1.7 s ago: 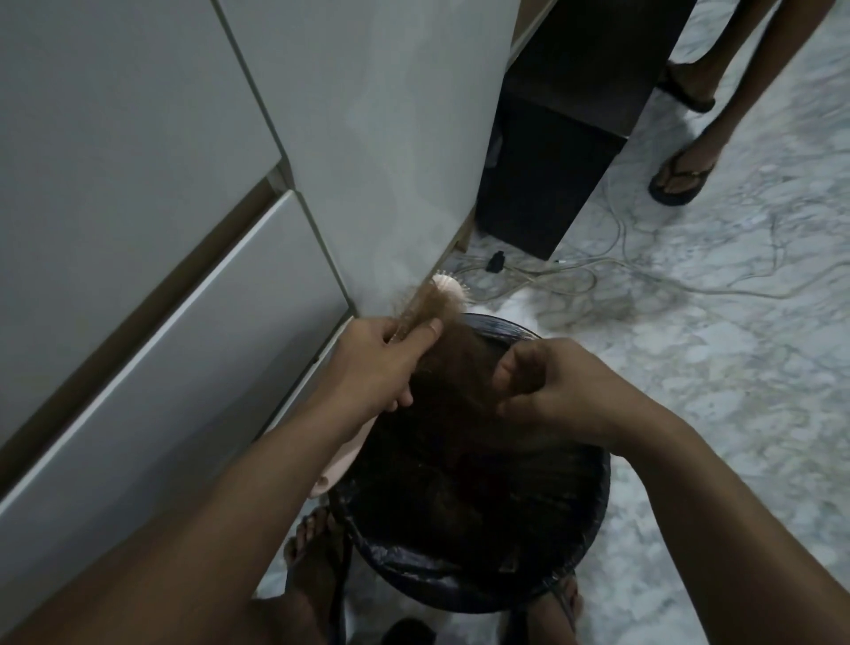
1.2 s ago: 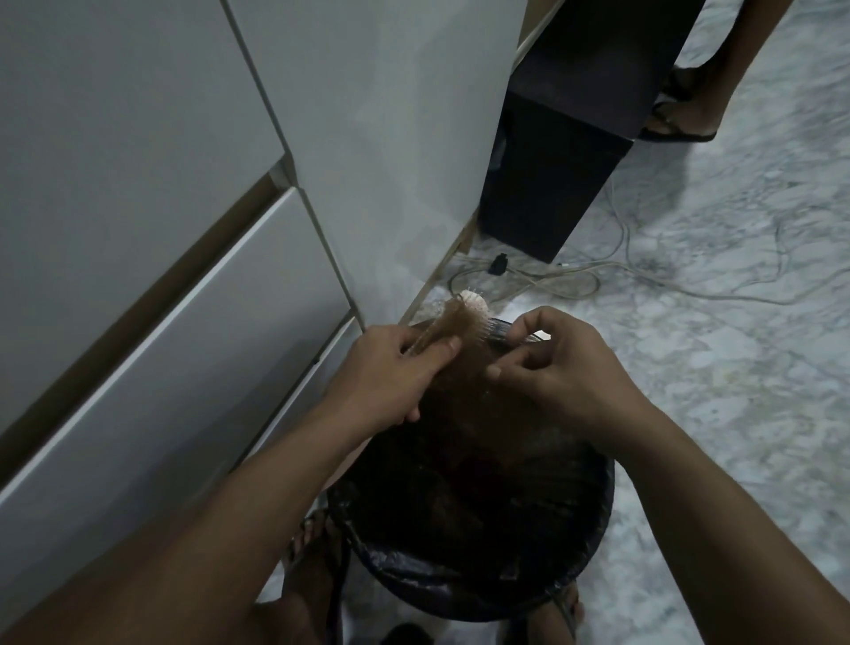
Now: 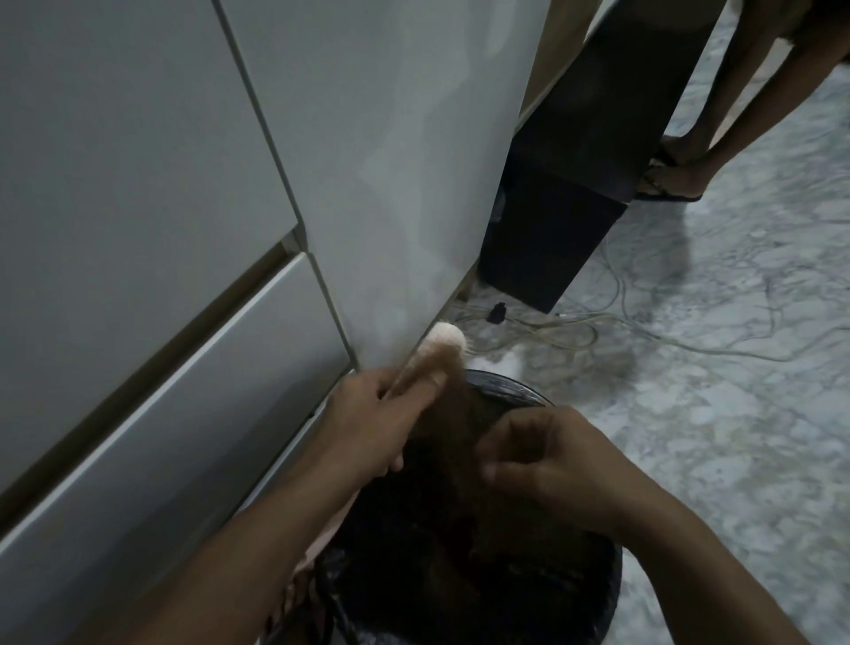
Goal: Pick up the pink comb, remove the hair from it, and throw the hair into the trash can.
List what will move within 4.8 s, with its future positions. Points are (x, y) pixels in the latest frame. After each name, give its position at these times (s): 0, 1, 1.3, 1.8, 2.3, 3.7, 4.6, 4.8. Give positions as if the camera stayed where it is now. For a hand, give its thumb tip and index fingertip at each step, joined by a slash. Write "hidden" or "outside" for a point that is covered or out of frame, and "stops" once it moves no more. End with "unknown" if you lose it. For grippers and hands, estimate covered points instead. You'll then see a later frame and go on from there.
pink hairbrush comb: (380, 432) (388, 438) (386, 430) (381, 417) (391, 420) (406, 431) (405, 427) (394, 422)
clump of brown hair: (453, 388) (487, 400) (454, 407) (451, 418) (461, 414) (461, 417) (458, 420) (451, 415)
left hand: (438, 370)/(427, 402) (446, 407)/(427, 431) (454, 394)/(430, 423) (434, 367)/(424, 397) (439, 381)/(440, 399) (442, 391)/(438, 417) (453, 387)/(459, 403) (433, 368)/(441, 388)
right hand: (484, 476)/(478, 457) (539, 374)/(530, 375) (470, 403)/(466, 413) (479, 476)/(486, 477) (469, 443)/(472, 412) (458, 438)/(486, 411) (462, 432)/(478, 419) (458, 448)/(474, 445)

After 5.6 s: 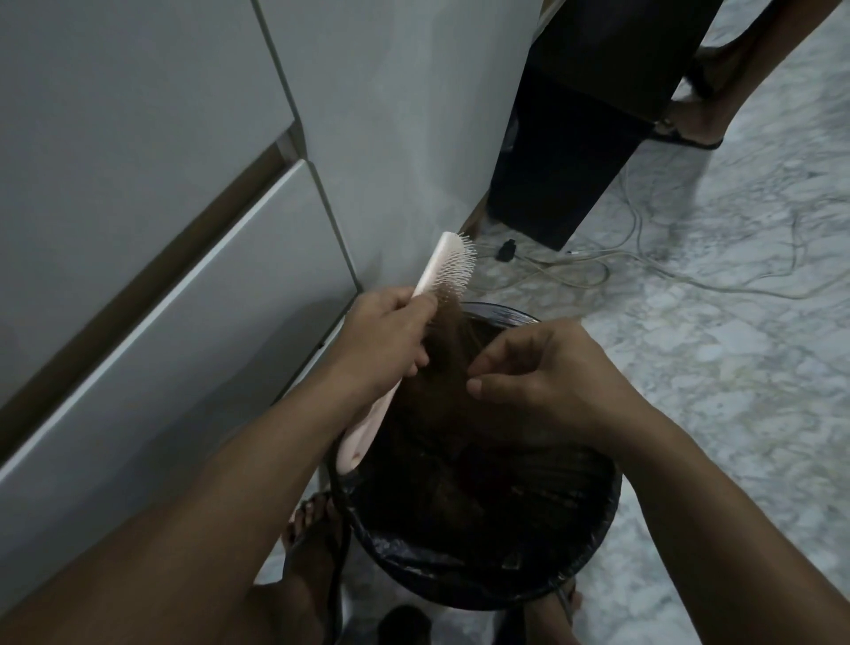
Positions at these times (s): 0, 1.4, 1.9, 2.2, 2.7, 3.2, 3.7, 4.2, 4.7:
pink hairbrush comb: (401, 346) (415, 351) (417, 352) (429, 354) (411, 333) (434, 349) (430, 338) (437, 346) (410, 344)
clump of brown hair: (454, 340) (469, 346) (466, 367) (469, 367) (478, 428) hidden hidden hidden hidden
left hand: (430, 291)/(442, 323) (460, 312)/(465, 320) (436, 322)/(453, 325) (443, 340)/(484, 319) (424, 305)/(436, 293) (451, 326)/(468, 324) (446, 312)/(463, 310) (455, 324)/(472, 321) (429, 314)/(438, 309)
right hand: (466, 383)/(468, 378) (473, 359)/(502, 326) (478, 375)/(465, 345) (459, 349)/(470, 354) (480, 416)/(476, 421) (474, 357)/(505, 303) (491, 344)/(483, 367) (487, 359)/(476, 368) (483, 421)/(486, 443)

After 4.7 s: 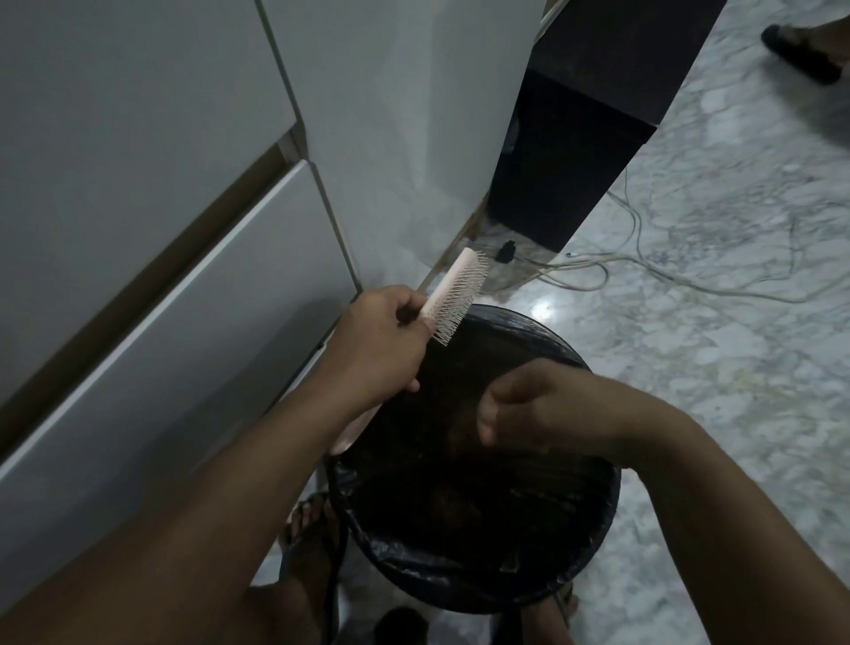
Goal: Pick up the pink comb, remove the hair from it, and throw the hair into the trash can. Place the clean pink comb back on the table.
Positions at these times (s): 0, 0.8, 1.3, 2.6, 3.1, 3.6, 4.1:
pink hairbrush comb: (409, 346) (435, 368) (435, 367) (448, 393) (606, 423) hidden hidden
left hand: (428, 316)/(438, 310) (462, 359)/(465, 351) (455, 359)/(461, 354) (454, 354)/(456, 313) unknown
right hand: (482, 424)/(485, 446) (512, 308)/(509, 348) (553, 304)/(546, 327) (506, 362)/(505, 340) unknown

